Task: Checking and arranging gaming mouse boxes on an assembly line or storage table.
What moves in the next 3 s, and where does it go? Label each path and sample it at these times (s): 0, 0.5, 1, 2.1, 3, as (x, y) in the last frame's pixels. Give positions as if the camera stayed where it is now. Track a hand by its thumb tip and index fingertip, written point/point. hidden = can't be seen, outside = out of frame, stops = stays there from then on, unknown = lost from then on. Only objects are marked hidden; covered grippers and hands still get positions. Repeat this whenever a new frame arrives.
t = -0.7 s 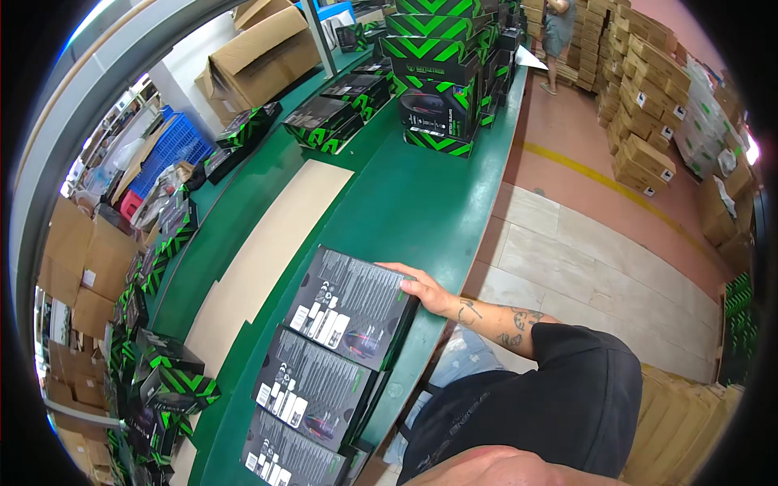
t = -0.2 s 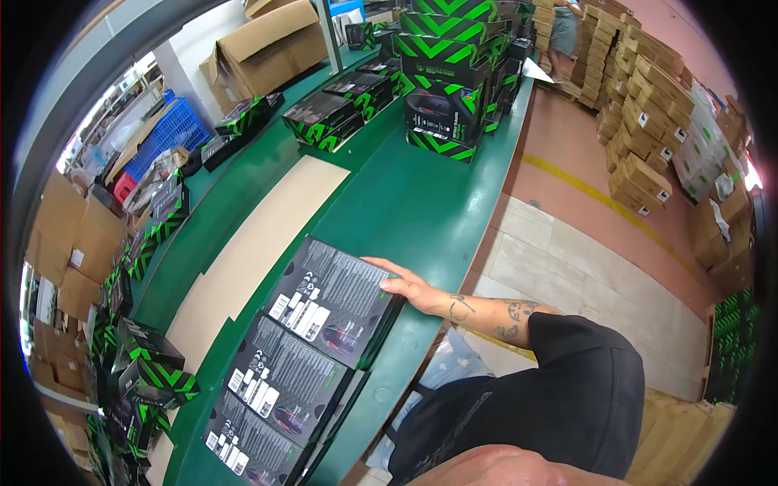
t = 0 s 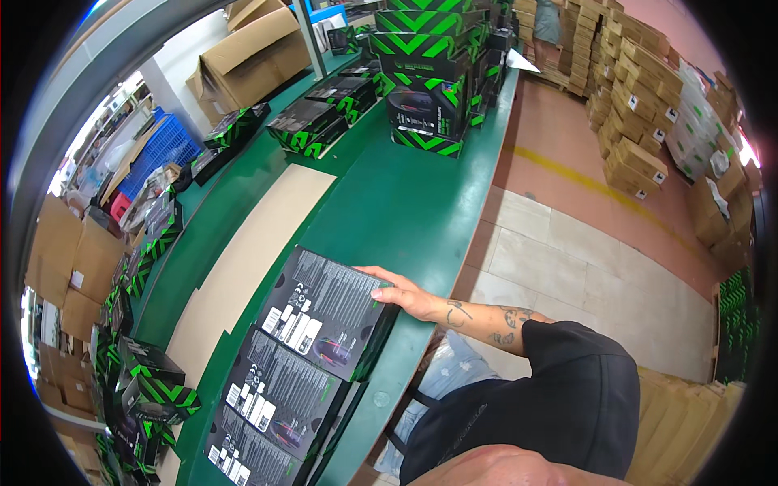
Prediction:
black and green gaming mouse box: (326, 311) (312, 313) (349, 270) (361, 336) (375, 325)
black and green gaming mouse box: (282, 391) (276, 400) (296, 391) (265, 466) (326, 424)
black and green gaming mouse box: (253, 453) (252, 463) (254, 456) (246, 484) hidden
left hand: (222, 451)/(219, 439) (230, 483)/(218, 473) outside/(238, 481) (310, 481)/(279, 482) outside
right hand: (373, 294)/(354, 271) (317, 299)/(322, 266) (389, 222)/(374, 225) (256, 387)/(227, 364) (310, 181)/(280, 191)

